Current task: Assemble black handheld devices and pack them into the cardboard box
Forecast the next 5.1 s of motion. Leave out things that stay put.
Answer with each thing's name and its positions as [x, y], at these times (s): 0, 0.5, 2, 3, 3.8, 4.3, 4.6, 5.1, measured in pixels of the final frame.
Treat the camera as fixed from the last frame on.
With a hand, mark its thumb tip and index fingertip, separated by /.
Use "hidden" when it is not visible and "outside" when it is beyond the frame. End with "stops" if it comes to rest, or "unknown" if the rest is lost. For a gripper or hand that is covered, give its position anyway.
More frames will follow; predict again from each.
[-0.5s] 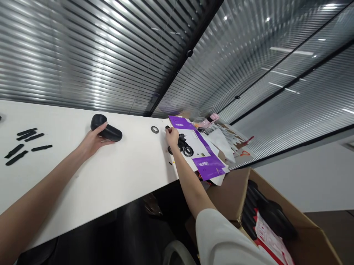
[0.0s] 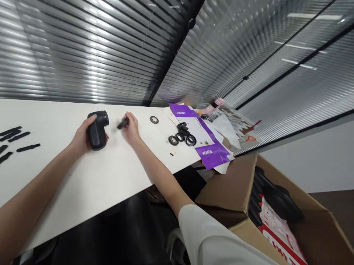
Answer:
black handheld device: [97, 130] [116, 143] [110, 139] [114, 145] [112, 150] [113, 145] [113, 146] [114, 149]
black plastic ring: [123, 124] [128, 131] [124, 129] [128, 134] [126, 138] [130, 134] stops
left hand: [96, 116]/[103, 123] [111, 123]/[121, 135] [103, 121]/[118, 135] [116, 128]/[120, 144] unknown
right hand: [123, 109]/[125, 118] [119, 109]/[117, 124] [120, 110]/[114, 124] [115, 122]/[106, 125] [120, 125]/[110, 132] [124, 120]/[111, 125] [119, 121]/[105, 128] [118, 120]/[110, 132]

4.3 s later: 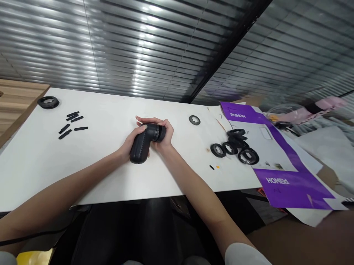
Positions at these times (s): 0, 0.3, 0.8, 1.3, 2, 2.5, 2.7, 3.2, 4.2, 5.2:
black handheld device: [143, 141] [143, 142] [143, 145] [141, 146] [142, 145] [143, 144] [144, 147] [144, 129] [146, 133] [144, 133]
black plastic ring: [162, 133] [161, 134] [160, 135] [158, 137] [157, 136] [155, 135] [158, 137] [152, 119] [151, 125] [150, 125]
left hand: [145, 123]/[148, 140] [149, 126]/[150, 137] [147, 126]/[151, 134] [147, 126]/[151, 133] [146, 124]/[153, 129] [146, 125]/[149, 130] [149, 129]/[151, 130] [152, 135]/[145, 120] [148, 144]/[145, 117] [147, 145]/[145, 117]
right hand: [159, 117]/[144, 121] [153, 117]/[138, 123] [152, 116]/[142, 127] [153, 120]/[142, 128] [154, 121]/[143, 127] [154, 120]/[142, 125] [155, 123]/[144, 128] [159, 109]/[146, 116] [151, 118]/[147, 124] [151, 120]/[147, 123]

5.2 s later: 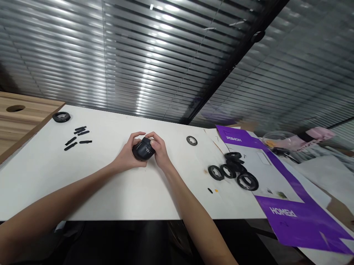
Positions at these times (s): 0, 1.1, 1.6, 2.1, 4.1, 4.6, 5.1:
black handheld device: [143, 149] [139, 154] [134, 150] [134, 151] [136, 152] [127, 146] [129, 147]
black plastic ring: [149, 143] [152, 145] [146, 140] hidden [149, 143] [139, 135] [141, 138]
left hand: [145, 162]/[145, 135] [145, 154]/[149, 145] [135, 134]/[143, 144] [138, 133]/[142, 147] [136, 133]/[142, 150] [125, 133]/[138, 140] [129, 134]/[140, 142]
right hand: [150, 139]/[146, 141] [152, 137]/[141, 139] [144, 137]/[141, 134] unknown

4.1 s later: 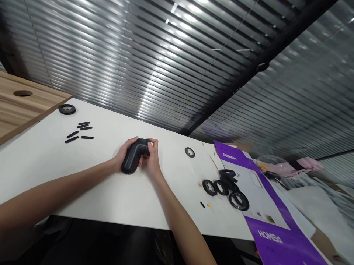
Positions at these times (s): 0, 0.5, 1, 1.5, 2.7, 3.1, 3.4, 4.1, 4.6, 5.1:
black handheld device: [134, 155] [127, 147] [128, 149] [130, 154] stops
black plastic ring: [149, 147] [141, 139] [142, 141] [147, 150] stops
left hand: [137, 136]/[141, 154] [126, 134]/[138, 143] [130, 136]/[140, 145] [138, 140]/[141, 155] [138, 142]/[143, 153] stops
right hand: [148, 140]/[145, 142] [142, 140]/[143, 141] [143, 141]/[142, 135] [146, 150]/[134, 136] [147, 149]/[135, 142] stops

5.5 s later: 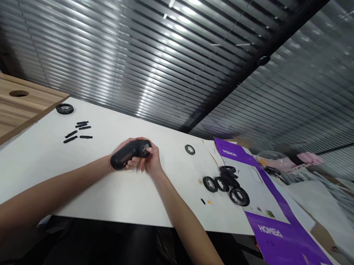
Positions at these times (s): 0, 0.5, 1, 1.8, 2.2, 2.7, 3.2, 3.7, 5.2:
black handheld device: [129, 152] [129, 152] [129, 153] [129, 152] [129, 152] [129, 152] [130, 152] [136, 153] [140, 153]
left hand: [138, 140]/[143, 153] [137, 140]/[144, 152] [138, 140]/[144, 153] [137, 140]/[144, 152] [138, 140]/[144, 152] [138, 139]/[143, 152] [138, 138]/[143, 152] [138, 133]/[143, 144] [142, 148]/[142, 144]

